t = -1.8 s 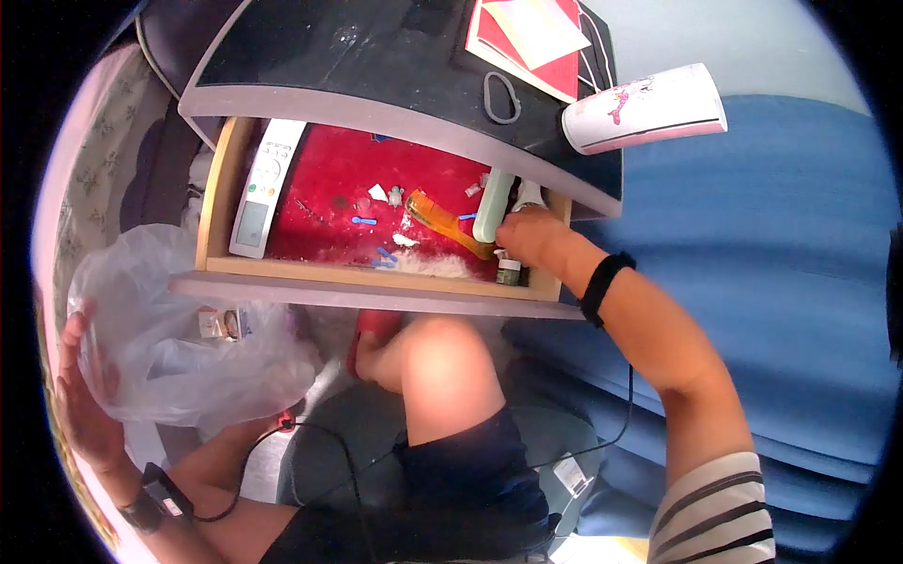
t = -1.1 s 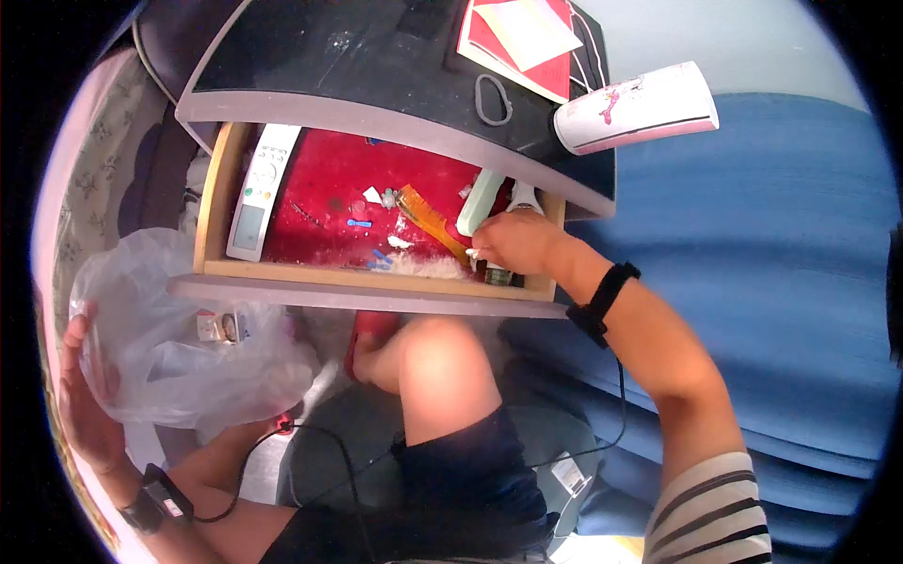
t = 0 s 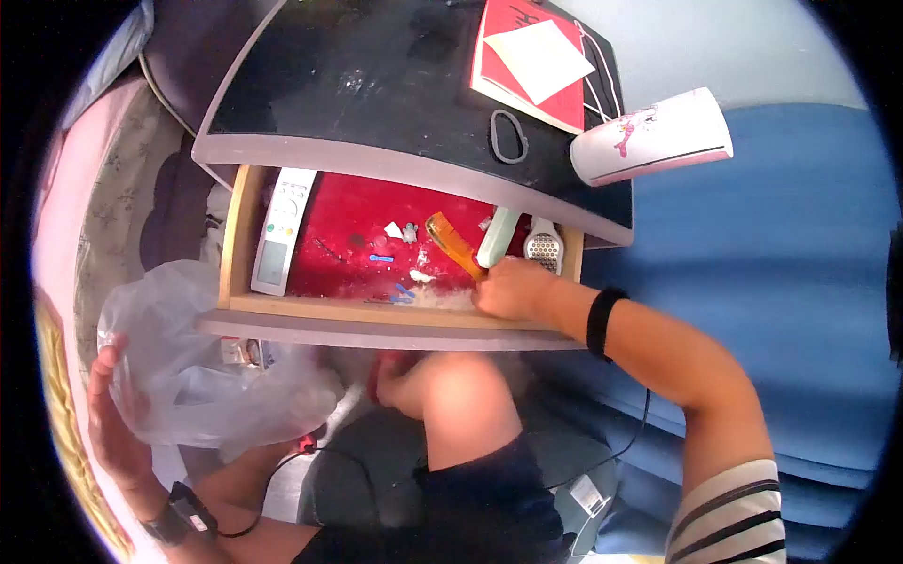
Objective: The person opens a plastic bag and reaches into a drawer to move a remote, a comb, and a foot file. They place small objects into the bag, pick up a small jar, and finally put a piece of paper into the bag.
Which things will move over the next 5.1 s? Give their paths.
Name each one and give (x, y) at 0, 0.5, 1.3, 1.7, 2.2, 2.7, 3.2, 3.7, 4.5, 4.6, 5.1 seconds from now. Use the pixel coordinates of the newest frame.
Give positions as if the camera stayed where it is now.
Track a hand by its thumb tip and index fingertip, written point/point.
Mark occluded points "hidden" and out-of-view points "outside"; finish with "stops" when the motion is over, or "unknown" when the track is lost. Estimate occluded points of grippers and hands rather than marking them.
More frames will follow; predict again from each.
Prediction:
translucent plastic bag: (212, 369) (212, 368) (152, 449) (139, 452) (197, 395) (212, 372) (202, 373) (205, 380) (215, 375) stops
orange comb: (454, 245) (454, 245) (454, 245) (454, 245) (454, 245) (454, 245) (454, 245) (454, 245) (454, 245) (465, 254) (467, 206)
pale green oblong case: (498, 234) (498, 234) (498, 234) (498, 234) (498, 234) (501, 235) (483, 257) (391, 182) (400, 183) stops
small blue plastic stick: hidden hidden hidden hidden hidden hidden hidden hidden (479, 235) (481, 242) (491, 202)
small white scraps: hidden hidden (264, 359) (218, 405) hidden hidden hidden hidden hidden hidden hidden
right hand: (493, 300)/(497, 298) (500, 303)/(506, 298) (254, 388)/(246, 367) (230, 426)/(228, 413) (525, 325)/(516, 306) (503, 272)/(491, 219) (504, 321)/(483, 289) (447, 224)/(421, 210) (482, 247)/(489, 234) (480, 256)/(490, 237) (500, 238)/(501, 222)

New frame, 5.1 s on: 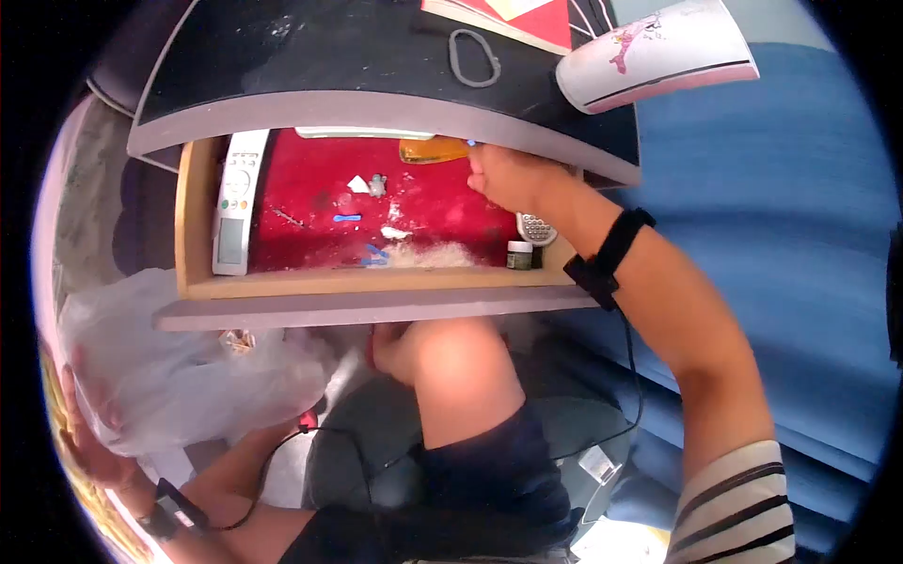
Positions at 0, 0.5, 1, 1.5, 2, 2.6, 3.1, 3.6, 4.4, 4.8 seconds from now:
translucent plastic bag: (186, 369) (189, 372) (190, 371) (183, 371) (172, 387) (127, 486) (121, 524) (118, 528) (104, 449) (115, 393)
small green jar with white lid: (519, 255) (523, 257) (505, 179) (482, 199) (472, 254) (263, 467) outside outside (312, 203) (275, 133)
right hand: (481, 181)/(482, 163) (536, 249)/(517, 240) (521, 185)/(507, 152) (507, 220)/(485, 187) (496, 307)/(444, 242) (314, 508)/(236, 509) unknown

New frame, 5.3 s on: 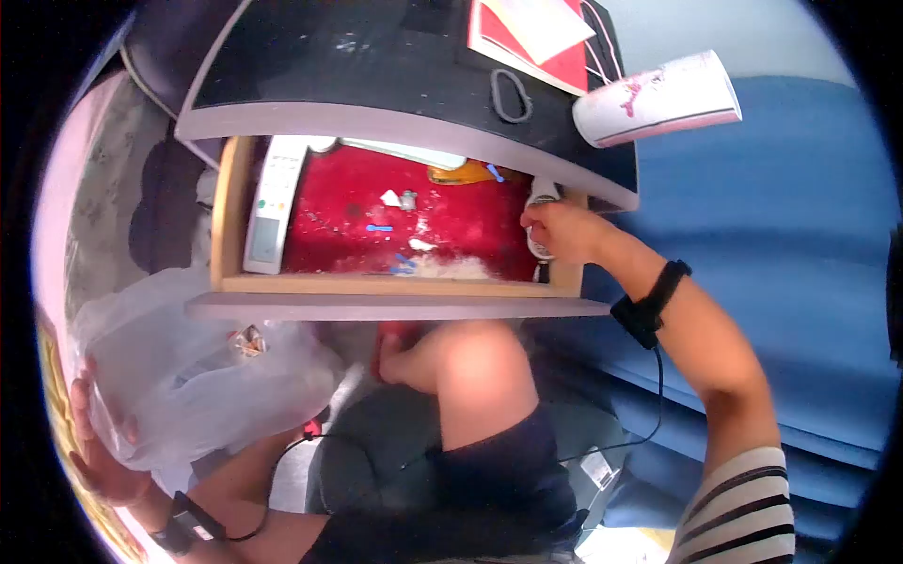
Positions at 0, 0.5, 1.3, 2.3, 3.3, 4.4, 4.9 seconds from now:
translucent plastic bag: (198, 369) (218, 369) (237, 358) (209, 366) (180, 370) (128, 461) (135, 421)
white foot file with metal grater: (543, 219) (547, 225) (503, 220) stops
small whitish debris bits: hidden (541, 269) (541, 269) (526, 268) (492, 263) hidden hidden
right hand: (540, 237)/(531, 230) (555, 250)/(533, 208) (577, 239)/(558, 234) (527, 279)/(520, 263) (506, 266)/(503, 255) (224, 264)/(232, 233) (505, 22)/(572, 24)

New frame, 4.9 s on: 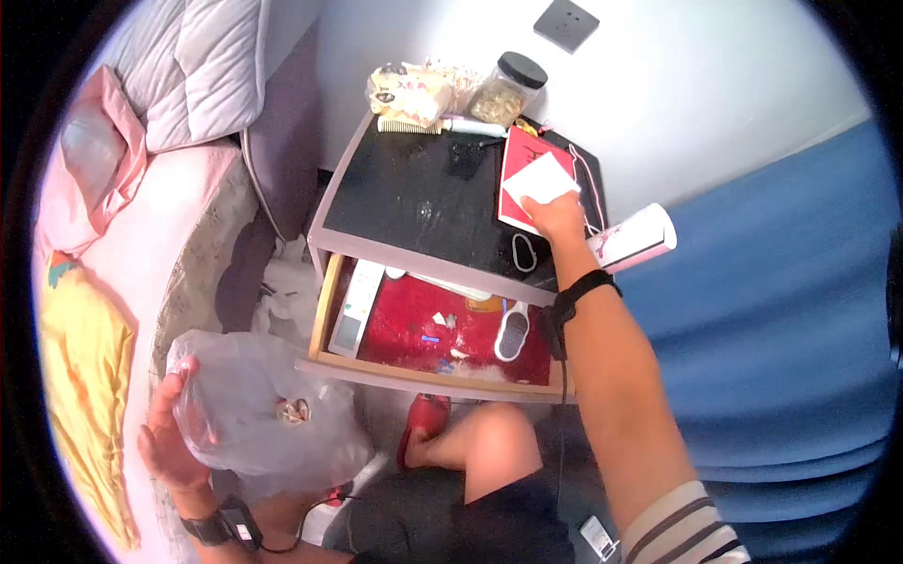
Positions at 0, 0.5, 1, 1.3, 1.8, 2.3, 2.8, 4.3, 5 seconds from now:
translucent plastic bag: (265, 412) (287, 400) (311, 390) (310, 389) (304, 389) (299, 393) (295, 393) (294, 392) (313, 384)
pastel sheet of paper: (540, 183) (483, 268) (483, 325) (504, 332) (505, 335) (492, 341) (490, 345) (478, 355) (451, 341)
small blue plastic clips: (443, 365) (443, 365) (443, 365) (443, 365) (443, 365) (443, 365) (443, 365) (442, 365) (407, 339)
left hand: (138, 428)/(177, 373) (153, 420)/(189, 364) (169, 406)/(217, 356) (181, 403)/(220, 353) (186, 401)/(216, 353) (184, 398)/(209, 354) (184, 399)/(210, 354) (188, 401)/(212, 356) (201, 399)/(237, 353)
right hand: (523, 200)/(565, 194) (522, 296)/(519, 291) (511, 324)/(511, 311) (532, 326)/(534, 321) (527, 325)/(528, 324) (511, 341)/(508, 341) (501, 333)/(499, 330) (481, 341)/(475, 336) (465, 338)/(455, 339)

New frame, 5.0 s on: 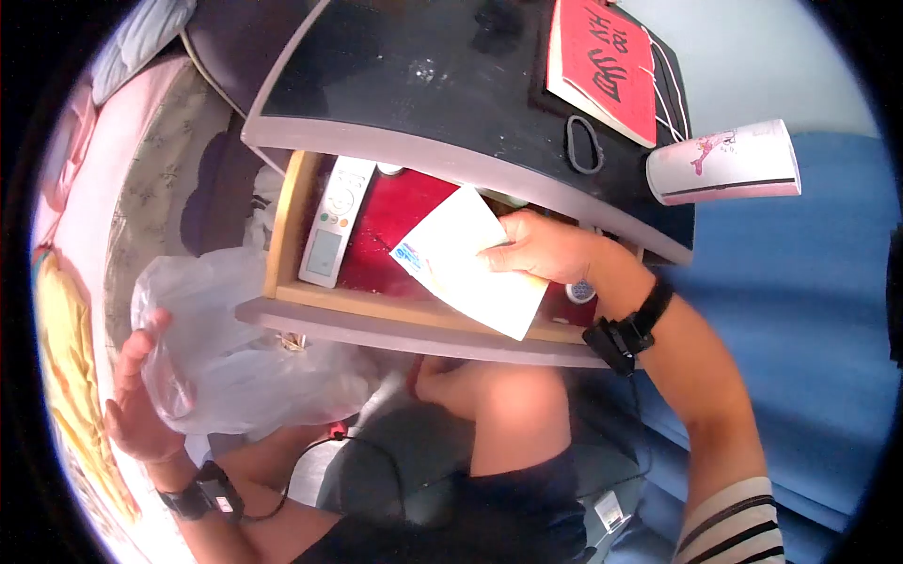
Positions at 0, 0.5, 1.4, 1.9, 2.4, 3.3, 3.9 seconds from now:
translucent plastic bag: (247, 352) (194, 390) (172, 466) (170, 444) (150, 455) (209, 375) (230, 349)
pastel sheet of paper: (470, 262) (345, 338) (196, 425) (234, 395) (234, 373) (502, 258) (495, 242)
small blue plastic clips: (408, 259) (303, 319) (193, 391) (187, 361) (153, 383) (147, 367) (144, 358)
left hand: (108, 407)/(143, 329) (161, 392)/(159, 379) (147, 435)/(157, 421) (135, 402)/(147, 400) (102, 418)/(118, 406) (116, 379)/(132, 361) (122, 355)/(141, 341)
right hand: (484, 268)/(472, 266) (359, 345)/(356, 335) (209, 421)/(209, 402) (235, 402)/(235, 383) (246, 358)/(250, 350) (541, 258)/(526, 247) (531, 243)/(529, 234)

